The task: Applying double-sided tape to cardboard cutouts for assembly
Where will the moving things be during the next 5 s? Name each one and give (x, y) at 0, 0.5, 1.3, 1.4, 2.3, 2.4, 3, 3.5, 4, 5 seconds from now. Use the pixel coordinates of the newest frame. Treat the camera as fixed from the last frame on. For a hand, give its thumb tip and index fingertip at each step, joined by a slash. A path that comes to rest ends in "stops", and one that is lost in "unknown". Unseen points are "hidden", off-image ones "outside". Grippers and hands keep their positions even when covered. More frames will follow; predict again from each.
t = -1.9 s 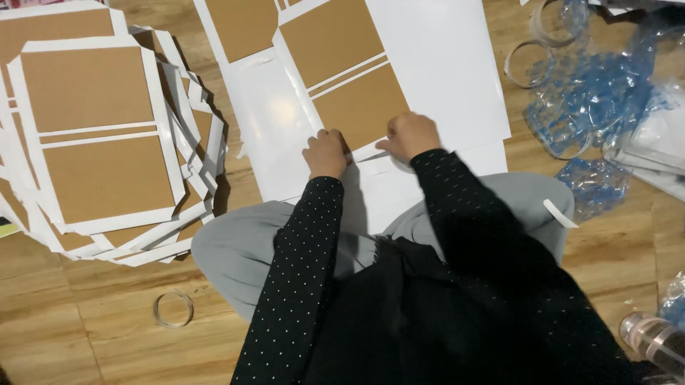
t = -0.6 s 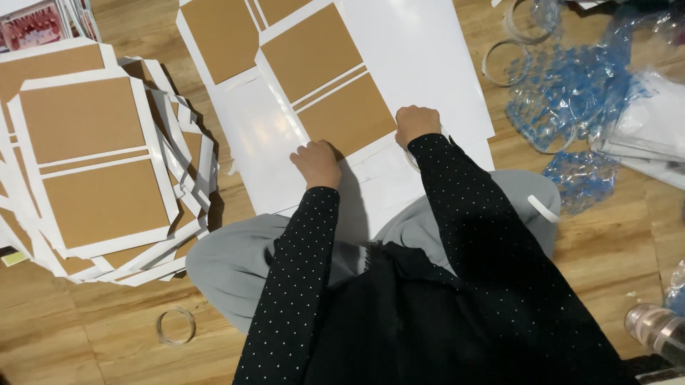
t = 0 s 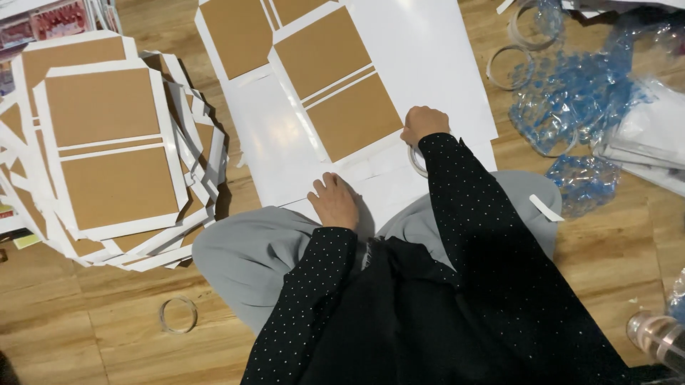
brown cardboard cutout with white flaps: (338, 86) (338, 86) (338, 86) (338, 86) (341, 91) (347, 94) (360, 99) stops
roll of white double-sided tape: (422, 159) (423, 159) (440, 146) (439, 158) (410, 175) (413, 187) (392, 182) (385, 248) (364, 226) (378, 189)
left hand: (352, 196)/(332, 177) (389, 164)/(399, 139) (395, 175)/(400, 141) (397, 178)/(398, 146) (333, 159)/(320, 159) (337, 157)/(319, 158) (354, 126)/(333, 91) (384, 233)/(385, 231) (358, 214)/(355, 228) (289, 158)/(289, 150)
right hand: (412, 129)/(412, 130) (409, 130)/(409, 133) (429, 95)/(443, 95) (422, 104)/(437, 109) (380, 147)/(401, 131) (384, 156)/(402, 141) (375, 178)/(382, 157) (394, 218)/(374, 226) (374, 191)/(357, 187) (358, 167)/(361, 165)

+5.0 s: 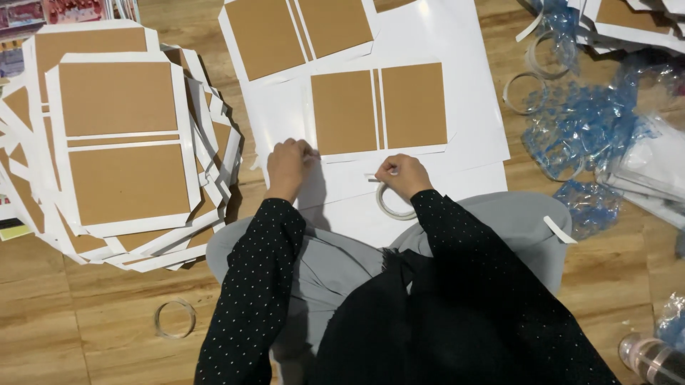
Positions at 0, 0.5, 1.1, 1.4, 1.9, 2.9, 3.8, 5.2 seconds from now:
roll of white double-sided tape: (397, 199) (357, 180) (355, 181) (355, 182) (366, 184) (470, 166) (465, 168) (463, 172)
left hand: (309, 162)/(309, 154) (322, 155)/(322, 145) (323, 156)/(323, 148) (323, 157)/(323, 148) (328, 158)/(320, 137) (328, 157)/(319, 134) (325, 159)/(317, 135) (435, 173)/(448, 150)
right hand: (379, 175)/(381, 174) (339, 155)/(341, 156) (341, 155)/(341, 156) (342, 155)/(341, 155) (340, 156)/(344, 157) (449, 146)/(456, 142) (458, 140)/(456, 147) (459, 140)/(455, 142)

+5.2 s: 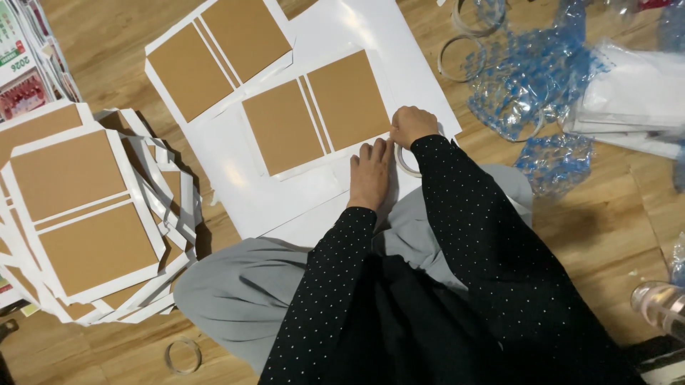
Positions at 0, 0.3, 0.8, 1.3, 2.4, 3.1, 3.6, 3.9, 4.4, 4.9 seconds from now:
brown cardboard cutout with white flaps: (316, 114) (316, 114) (316, 114) (317, 114) (292, 98) (281, 109) (281, 109) (281, 109) (290, 92) (288, 106)
roll of white double-sided tape: (412, 158) (412, 155) (435, 140) (405, 164) (380, 193) (390, 338) (329, 230) (361, 207) (396, 162) (361, 184)
left hand: (384, 166)/(390, 140) (384, 165)/(387, 139) (387, 174)/(385, 138) (375, 191)/(349, 160) (235, 101)/(189, 82) (407, 341)/(388, 337) (335, 223)/(317, 207) (334, 203)/(333, 210) (319, 169)/(328, 147) (311, 179)/(313, 172)
right hand: (399, 127)/(398, 130) (389, 133)/(397, 128) (415, 91)/(433, 99) (377, 115)/(397, 118) (346, 170)/(361, 158) (347, 230)/(307, 235) (335, 221)/(334, 213) (346, 200)/(349, 196) (363, 126)/(376, 102) (336, 174)/(341, 171)

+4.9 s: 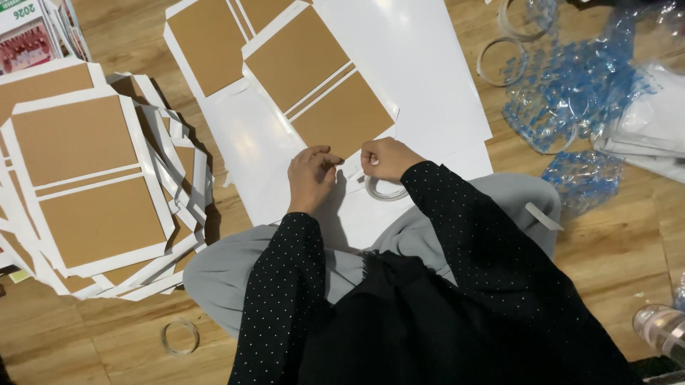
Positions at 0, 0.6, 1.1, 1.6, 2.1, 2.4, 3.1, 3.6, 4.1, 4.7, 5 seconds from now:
roll of white double-sided tape: (386, 181) (375, 182) (375, 180) (378, 174) (376, 176) (376, 176) (390, 163) (425, 140) (425, 145) (418, 149) (416, 148)
left hand: (334, 170)/(337, 163) (335, 175)/(331, 168) (336, 174)/(331, 167) (336, 174)/(331, 167) (336, 174)/(331, 166) (338, 172)/(333, 168) (340, 169)/(333, 161) (339, 169)/(332, 163) (342, 172)/(334, 165) (337, 164)/(335, 149) (384, 160)/(393, 136)
right hand: (362, 168)/(366, 165) (353, 160)/(356, 161) (353, 156)/(357, 157) (353, 156)/(358, 156) (353, 155)/(356, 157) (353, 154)/(356, 156) (364, 155)/(369, 145) (400, 131)/(404, 128) (404, 127)/(405, 126) stops

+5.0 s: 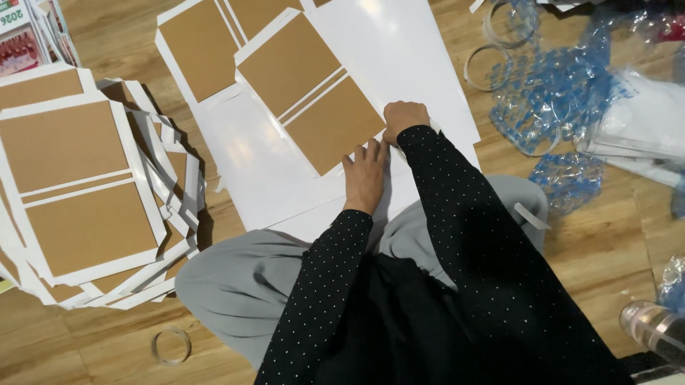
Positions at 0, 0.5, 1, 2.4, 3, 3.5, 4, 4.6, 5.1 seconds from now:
brown cardboard cutout with white flaps: (311, 95) (311, 95) (309, 104) (103, 189) stops
roll of white double-sided tape: (406, 153) (409, 172) (390, 187) (390, 213) (389, 213) (376, 219) (367, 332) (363, 290) (366, 179)
left hand: (375, 165)/(384, 141) (376, 167)/(382, 139) (328, 184)/(301, 168) outside outside (285, 309)/(263, 255) (370, 316)/(364, 316) (376, 297)/(362, 292) (265, 128)/(260, 117)
right hand: (392, 129)/(394, 127) (409, 137)/(414, 138) (379, 153)/(387, 143) (369, 183)/(380, 176) (368, 183)/(378, 174) (354, 207)/(363, 193) (358, 316)/(356, 319) (375, 234)/(346, 231) (370, 165)/(365, 157)

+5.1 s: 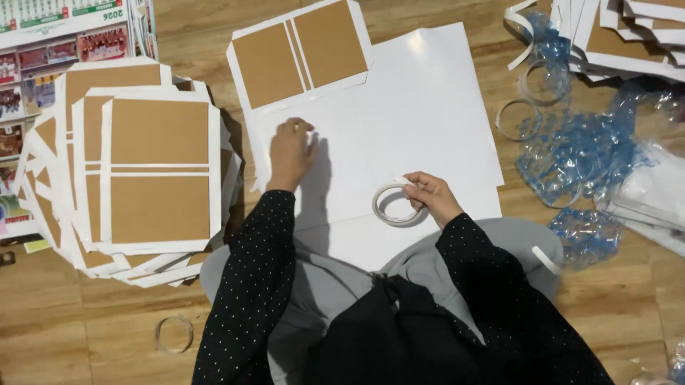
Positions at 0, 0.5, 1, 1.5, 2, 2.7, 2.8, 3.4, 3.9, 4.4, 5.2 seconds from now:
roll of white double-sided tape: (398, 203) (392, 204) (397, 206) (409, 214) (400, 233) (402, 243) (403, 243) (405, 241) (403, 240) (397, 232) (368, 207)
brown cardboard cutout with white flaps: (299, 55) (297, 56) (309, 58) (373, 140) (372, 141) (372, 141) (372, 141) (372, 141) (370, 140) stops
left hand: (313, 142)/(312, 132) (278, 103)/(282, 101) (294, 102)/(297, 101) (364, 203)/(370, 191) (380, 214)/(378, 214) (375, 228)/(373, 233) (374, 229)/(373, 233) (318, 196)/(319, 182) (325, 195)/(328, 172) (325, 195)/(328, 172) (317, 190)/(328, 172)
right hand: (404, 190)/(400, 183) (391, 187)/(387, 185) (396, 185)/(392, 188) (413, 188)/(406, 191) (388, 211)/(388, 210) (387, 224)/(389, 220) (388, 224)/(389, 221) (389, 220)/(391, 219) (386, 221)/(389, 218) (377, 212)/(379, 211) (348, 188)/(350, 187)

